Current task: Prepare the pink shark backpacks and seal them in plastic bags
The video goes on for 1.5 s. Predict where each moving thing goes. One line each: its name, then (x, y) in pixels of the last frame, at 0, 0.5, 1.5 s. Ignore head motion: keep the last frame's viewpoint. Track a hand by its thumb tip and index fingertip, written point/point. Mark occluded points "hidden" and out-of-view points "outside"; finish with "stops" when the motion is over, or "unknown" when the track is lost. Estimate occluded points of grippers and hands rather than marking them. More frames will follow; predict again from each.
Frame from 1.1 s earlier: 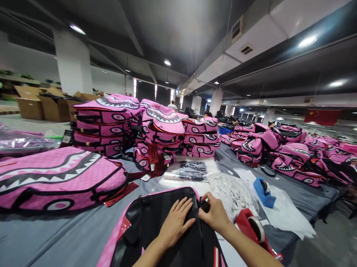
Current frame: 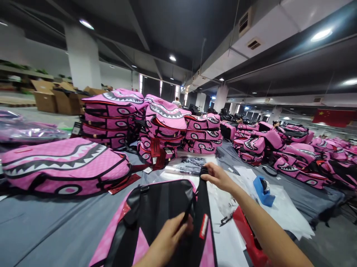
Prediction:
pink shark backpack: (159, 231) (161, 230) (153, 262)
right hand: (198, 176)/(201, 172) (170, 193)/(172, 180) (165, 228)/(166, 210)

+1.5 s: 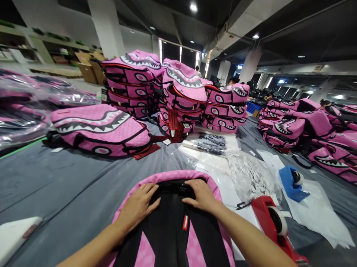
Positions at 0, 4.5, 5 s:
pink shark backpack: (170, 226) (165, 227) (163, 223)
left hand: (160, 196)/(160, 189) outside unknown
right hand: (181, 200)/(183, 184) (161, 247)/(162, 247) (162, 243)/(164, 244)

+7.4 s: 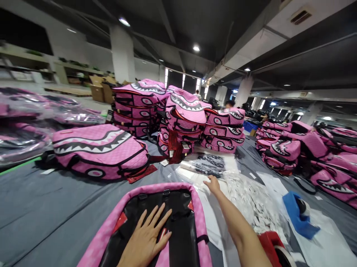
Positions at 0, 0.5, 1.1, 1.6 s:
pink shark backpack: (153, 237) (153, 232) outside outside
clear plastic bag: (204, 171) (201, 164) (193, 182) (190, 195)
left hand: (168, 228)/(173, 208) (169, 228)/(173, 207) (169, 228)/(171, 210) (190, 243)/(185, 238)
right hand: (205, 181)/(206, 179) (213, 167)/(215, 169) (195, 173)/(197, 175) (209, 197)/(210, 207)

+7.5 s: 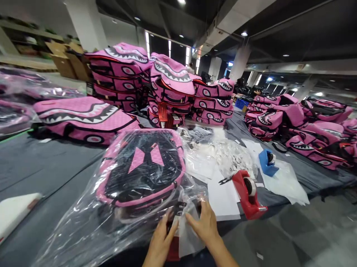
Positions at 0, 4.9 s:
clear plastic bag: (134, 189) (146, 205)
right hand: (186, 213)/(194, 197) (208, 209)/(211, 220)

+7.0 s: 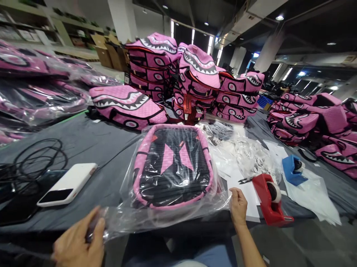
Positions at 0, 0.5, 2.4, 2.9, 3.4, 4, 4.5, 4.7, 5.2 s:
left hand: (100, 219)/(97, 208) (170, 213)/(170, 212) unknown
right hand: (233, 189)/(229, 191) (234, 189)/(228, 191) (232, 213)/(231, 222) (191, 187)/(197, 178) (183, 204)/(193, 191) (289, 211)/(290, 214) (286, 209)/(284, 212) (290, 214)/(290, 219) (234, 210)/(236, 222)

